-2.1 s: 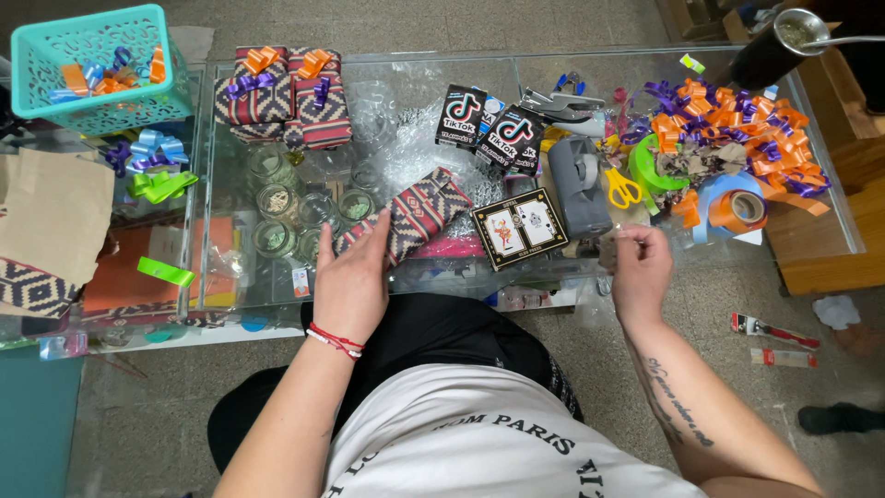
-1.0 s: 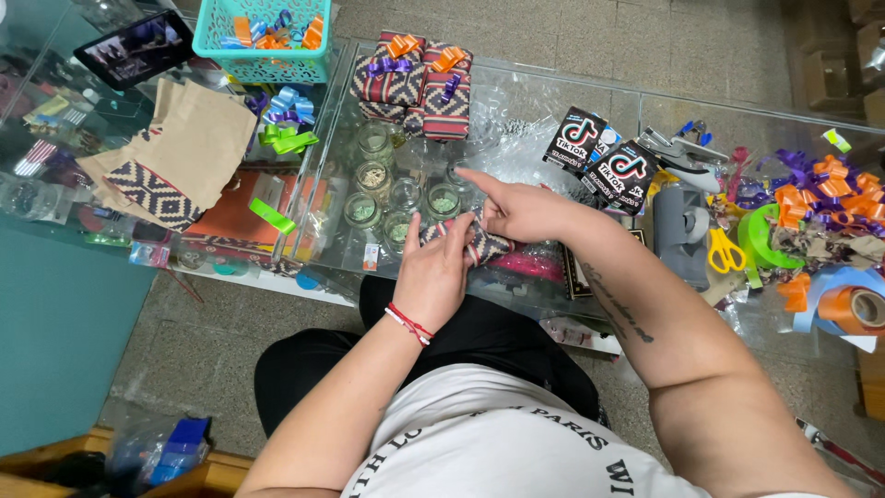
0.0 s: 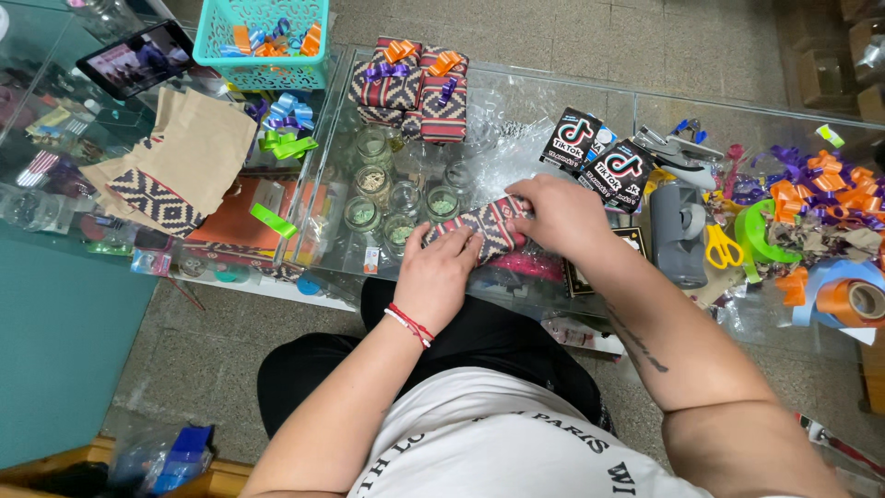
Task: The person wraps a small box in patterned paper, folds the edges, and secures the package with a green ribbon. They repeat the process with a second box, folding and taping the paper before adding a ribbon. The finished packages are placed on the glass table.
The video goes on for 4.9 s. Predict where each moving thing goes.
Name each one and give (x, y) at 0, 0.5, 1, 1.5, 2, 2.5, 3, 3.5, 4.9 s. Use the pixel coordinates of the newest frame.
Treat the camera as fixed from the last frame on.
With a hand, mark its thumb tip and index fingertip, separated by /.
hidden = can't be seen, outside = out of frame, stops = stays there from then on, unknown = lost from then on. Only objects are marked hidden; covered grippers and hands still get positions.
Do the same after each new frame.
small box wrapped in patterned paper: (481, 230) (474, 233) (452, 239) (450, 238) (446, 238) (447, 240) (446, 239) (445, 239) (426, 235)
left hand: (474, 259)/(480, 240) (461, 239)/(454, 230) (502, 266)/(491, 203) (499, 270)/(491, 205) (497, 270)/(491, 205) (495, 272)/(492, 207) (493, 272)/(491, 207) (493, 271)/(490, 207) (469, 279)/(481, 226)
right hand: (515, 226)/(510, 193) (523, 266)/(523, 249) (515, 256)/(504, 224) (512, 244)/(514, 222) (512, 242)/(507, 234) (522, 246)/(503, 218) (511, 229)/(505, 225) (509, 226)/(513, 224) (489, 270)/(489, 250)

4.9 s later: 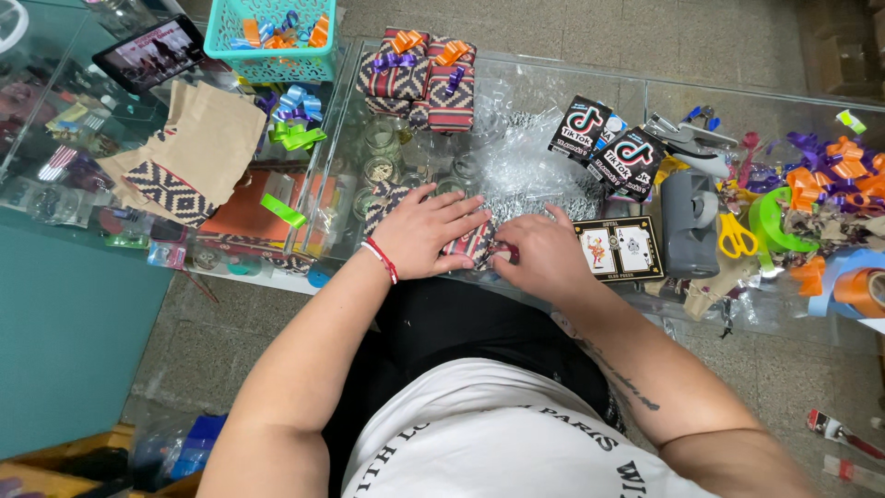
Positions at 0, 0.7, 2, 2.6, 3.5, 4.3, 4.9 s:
small box wrapped in patterned paper: (433, 224) (427, 222) (436, 211) (436, 211) (436, 210) (435, 195) (443, 194)
left hand: (476, 268)/(488, 214) (493, 260)/(486, 215) (473, 269)/(473, 269) (474, 273)/(467, 262) (469, 267)/(466, 265) (467, 259)/(471, 248) (465, 252)/(475, 245)
right hand: (496, 260)/(497, 240) (492, 252)/(499, 244) (477, 275)/(482, 274) (476, 268)/(481, 267) (474, 260)/(478, 256) (484, 244)/(479, 238) (717, 279)/(722, 268)

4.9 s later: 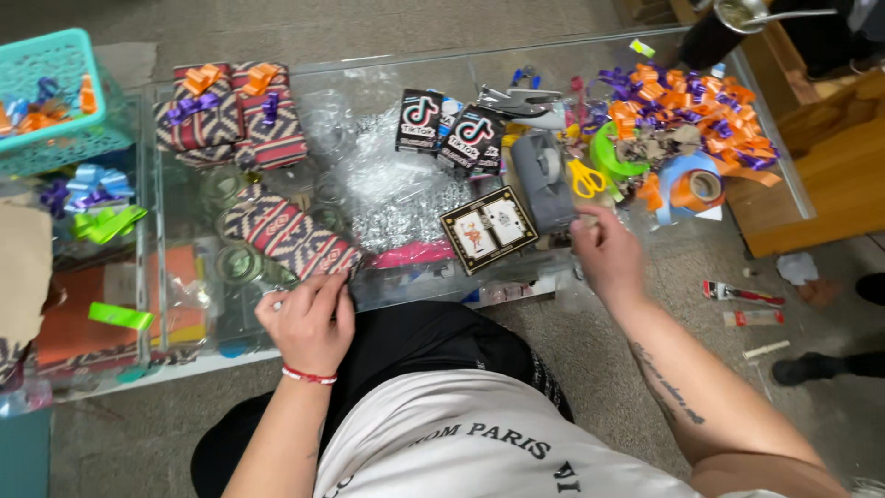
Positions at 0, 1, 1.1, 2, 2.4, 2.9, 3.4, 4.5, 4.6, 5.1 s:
small box wrapped in patterned paper: (292, 237) (292, 236) (292, 237) (292, 236) (292, 235) (289, 238) (281, 239) (271, 237) (272, 235) (281, 238)
left hand: (340, 286)/(346, 276) (336, 288)/(344, 280) (337, 288)/(344, 279) (336, 288)/(344, 279) (336, 288)/(345, 278) (333, 289)/(343, 277) (333, 290)/(340, 279) (327, 270)/(326, 272) (330, 279)/(325, 281) (337, 290)/(330, 292)
right hand: (576, 226)/(577, 214) (594, 210)/(584, 220) (596, 218)/(588, 226) (587, 235)/(582, 240) (576, 242)/(574, 246) (538, 272)/(540, 266) (353, 285)/(340, 250) (349, 280)/(334, 237) (351, 280)/(330, 234) (345, 275)/(334, 250)

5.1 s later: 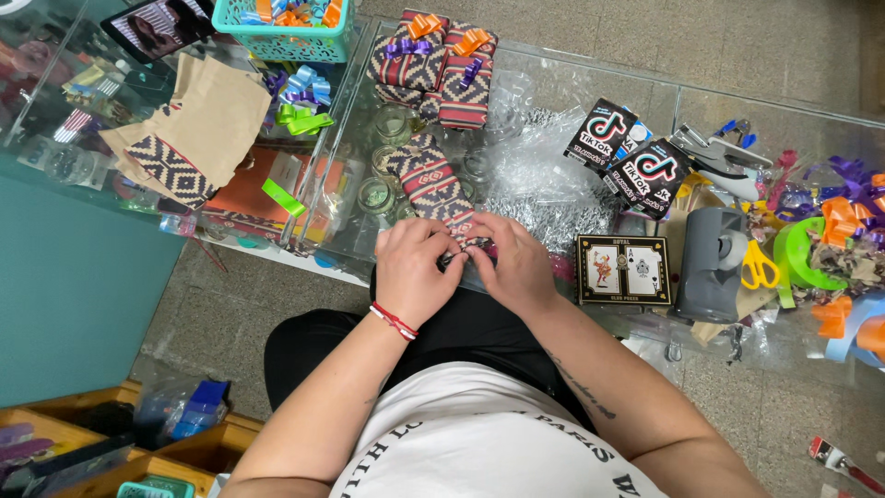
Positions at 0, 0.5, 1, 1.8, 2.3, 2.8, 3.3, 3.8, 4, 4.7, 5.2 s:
small box wrapped in patterned paper: (436, 191) (436, 192) (436, 192) (469, 218) (458, 229) (470, 233) (468, 236) (456, 231) stops
left hand: (460, 258)/(454, 257) (458, 260)/(442, 224) (461, 252)/(451, 251) (448, 272)/(435, 273) (394, 233)/(409, 230) (450, 230)/(438, 194) (450, 230)/(442, 194) (506, 265)/(499, 210) stops
right hand: (471, 247)/(475, 222) (471, 245)/(474, 227) (472, 244)/(474, 236) (450, 249)/(450, 209) (462, 265)/(476, 219) (506, 269)/(491, 230) (513, 255)/(522, 212) (511, 253)/(520, 205) (510, 253)/(523, 220) (514, 244)/(518, 210) (512, 247)/(513, 207)

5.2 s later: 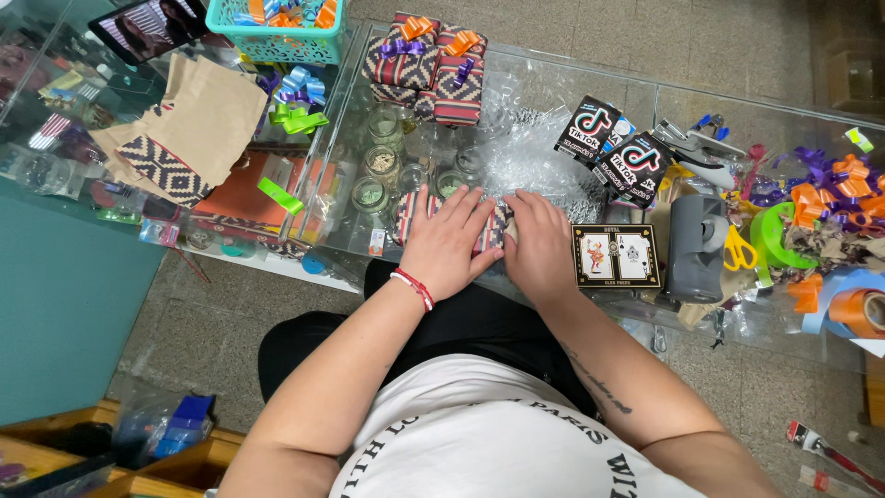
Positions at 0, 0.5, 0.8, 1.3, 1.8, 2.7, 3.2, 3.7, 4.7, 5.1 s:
small box wrapped in patterned paper: (454, 223) (453, 224) (452, 225) (441, 220) (450, 213) (455, 215) (455, 210) (461, 201) (475, 192) (473, 193)
left hand: (503, 252)/(493, 201) (503, 253)/(493, 203) (503, 253)/(492, 202) (480, 262)/(489, 211) (441, 268)/(449, 253) (442, 275)/(441, 268) (449, 266)/(448, 267) (459, 260)/(461, 254) (470, 244)/(475, 251) (468, 245)/(474, 250)
right hand: (508, 238)/(508, 199) (511, 217)/(505, 202) (510, 217)/(515, 213) (509, 252)/(497, 242) (473, 282)/(473, 274) (465, 271)/(467, 270) (461, 265)/(460, 253) (482, 254)/(472, 248) (712, 293)/(704, 292) (718, 307)/(708, 308)

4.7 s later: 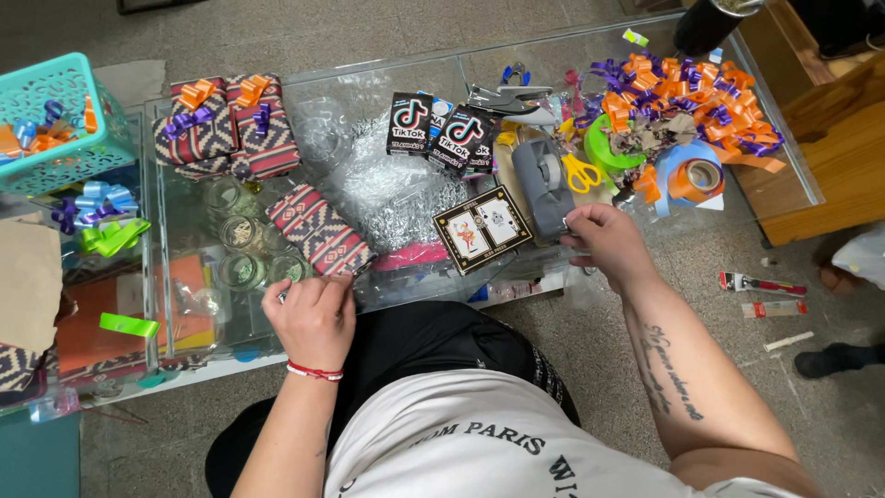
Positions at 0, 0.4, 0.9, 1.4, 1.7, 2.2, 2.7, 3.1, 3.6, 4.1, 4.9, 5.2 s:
small box wrapped in patterned paper: (319, 231) (319, 232) (317, 232) (312, 234) (309, 235) (301, 240) (305, 240) (308, 237) (306, 238) (307, 237) (307, 224) (282, 246)
left hand: (340, 280)/(347, 285) (340, 281)/(347, 285) (340, 280)/(347, 284) (342, 283)/(345, 281) (340, 283)/(341, 284) (320, 249)/(315, 223) (312, 260)/(312, 257) (342, 292)/(339, 284) (337, 286)/(318, 271) (341, 282)/(333, 278) (323, 286)/(327, 268) (286, 305)/(292, 284)
right hand: (571, 222)/(566, 222) (576, 233)/(570, 238) (571, 236)/(574, 240) (465, 272)/(478, 247) (355, 275)/(344, 233) (353, 274)/(338, 237) (353, 273)/(338, 217) (351, 275)/(333, 225) (352, 277)/(330, 235) (351, 274)/(332, 242) (334, 274)/(332, 241) (306, 311)/(286, 280)

